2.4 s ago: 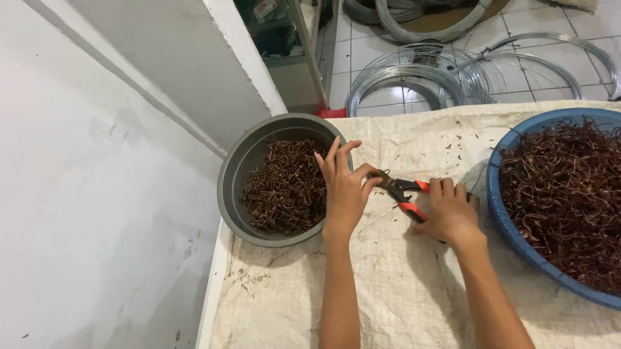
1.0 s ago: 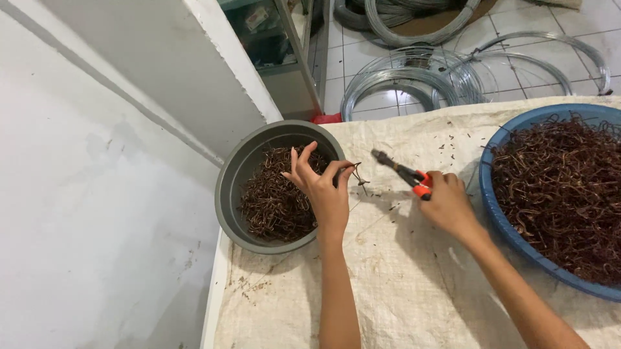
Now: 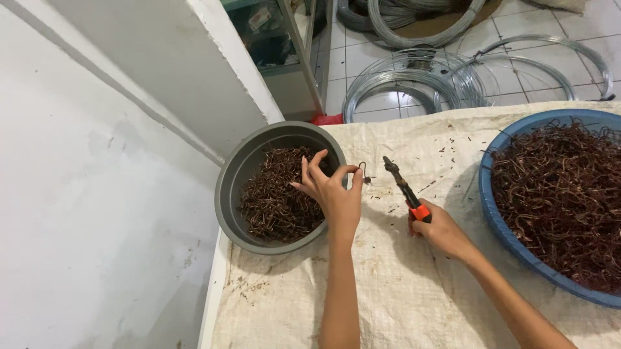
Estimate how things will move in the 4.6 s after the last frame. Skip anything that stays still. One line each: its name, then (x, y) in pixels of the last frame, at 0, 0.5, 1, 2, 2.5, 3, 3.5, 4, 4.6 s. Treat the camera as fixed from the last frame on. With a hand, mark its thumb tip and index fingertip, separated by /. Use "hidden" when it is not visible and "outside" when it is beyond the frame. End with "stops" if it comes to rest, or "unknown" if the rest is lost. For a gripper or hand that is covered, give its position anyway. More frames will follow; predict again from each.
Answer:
bent rusty wire piece: (365, 174) (366, 172) (366, 173) (376, 160) (373, 163) (374, 168) (376, 183) (384, 168) (377, 168)
left hand: (361, 171)/(357, 174) (358, 173)/(356, 175) (360, 175)/(358, 176) (379, 171)/(372, 167) (375, 169)/(370, 168) (375, 167)/(370, 172) (372, 180)/(373, 192) (382, 173)/(376, 166) (373, 164)/(366, 166)
right hand: (412, 232)/(409, 223) (416, 235)/(403, 216) (415, 235)/(399, 216) (412, 228)/(410, 223) (413, 232)/(409, 225) (420, 231)/(411, 214) (418, 220)/(420, 192) (411, 229)/(410, 217) (403, 232)/(400, 218)

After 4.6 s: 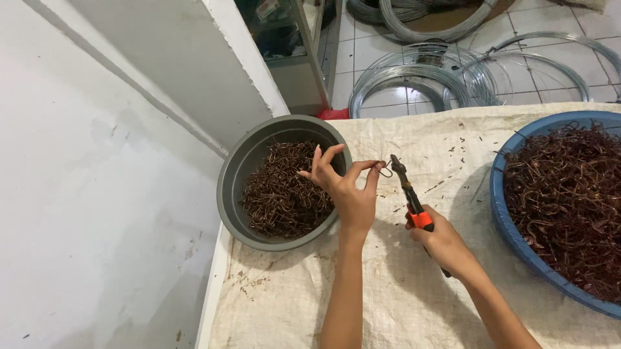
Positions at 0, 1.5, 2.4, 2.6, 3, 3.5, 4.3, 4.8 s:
right hand: (409, 233)/(406, 219) (415, 227)/(410, 218) (411, 226)/(409, 214) (411, 224)/(407, 211) (409, 217)/(413, 204) (405, 220)/(409, 211) stops

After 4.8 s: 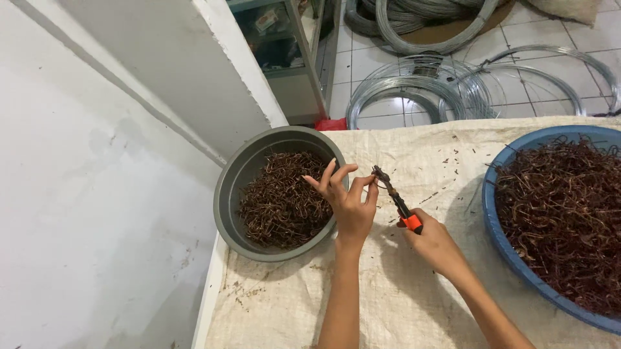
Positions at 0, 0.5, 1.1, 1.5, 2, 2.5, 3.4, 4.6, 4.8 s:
black and orange wire cutters: (405, 211) (404, 214) (405, 215) (410, 217) (412, 233) (409, 222) (426, 223) (413, 226) (413, 226)
bent rusty wire piece: (379, 179) (378, 179) (379, 179) (389, 182) (387, 191) (372, 188) hidden hidden hidden
left hand: (370, 177)/(371, 180) (370, 179)/(370, 183) (374, 179)/(373, 184) (381, 182)/(380, 186) (386, 194)/(379, 194) (366, 188)/(362, 188) (450, 183)/(448, 162) (282, 219)/(272, 223) (282, 219)/(274, 225)
right hand: (404, 232)/(403, 219) (401, 232)/(401, 220) (401, 235)/(402, 223) (407, 239)/(411, 244) (406, 255)/(413, 262) (416, 245)/(432, 226) (411, 241)/(426, 221) (305, 217)/(320, 210) (303, 214)/(318, 203)

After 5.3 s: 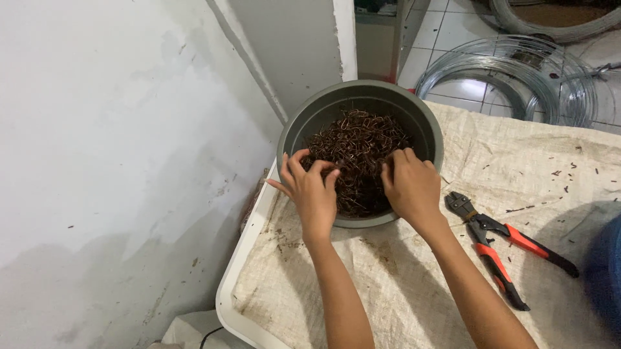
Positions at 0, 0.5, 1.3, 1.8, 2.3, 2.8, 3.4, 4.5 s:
twisted rusty wire piece: hidden hidden hidden hidden (386, 168) (388, 164) (433, 179) (477, 203)
left hand: (337, 172)/(332, 170) (346, 167)/(343, 165) (361, 170)/(351, 161) (377, 171)/(373, 171) (384, 174)/(377, 164) (388, 163)/(382, 160) (431, 183)/(424, 182) (479, 208)/(471, 206)
right hand: (383, 167)/(393, 163) (385, 160)/(388, 161) (394, 155)/(390, 154) (395, 158)/(394, 162) (395, 159)/(394, 162) (392, 174)/(394, 187) (441, 178)/(438, 176) (476, 242)/(518, 238)

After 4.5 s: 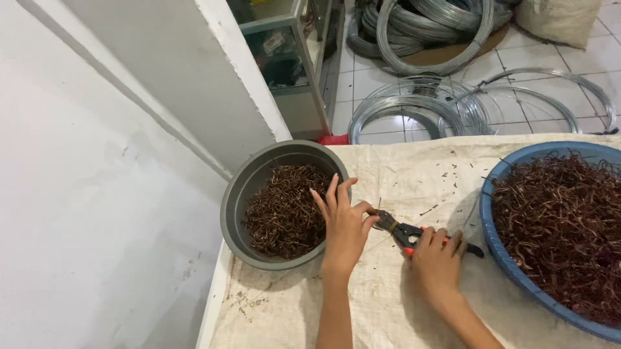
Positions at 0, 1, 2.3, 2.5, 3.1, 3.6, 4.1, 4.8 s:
black and orange wire cutters: (411, 237) (411, 219) (410, 224) (410, 225) (409, 230) (407, 232) (400, 221) (399, 212)
twisted rusty wire piece: (376, 213) (380, 196) (377, 196) (377, 195) (384, 194) (381, 192) (374, 187) (377, 175)
left hand: (378, 216)/(372, 217) (380, 202)/(373, 202) (380, 199)/(376, 205) (377, 197)/(375, 203) (387, 201)/(387, 202) (382, 196)/(381, 201) (375, 193)/(367, 179) (379, 186)/(372, 176)
right hand: (407, 247)/(433, 233) (401, 229)/(412, 211) (411, 244)/(415, 235) (409, 243)/(415, 239) (409, 249)/(410, 246) (404, 247)/(404, 245) (399, 239)/(402, 242) (392, 232)/(397, 238)

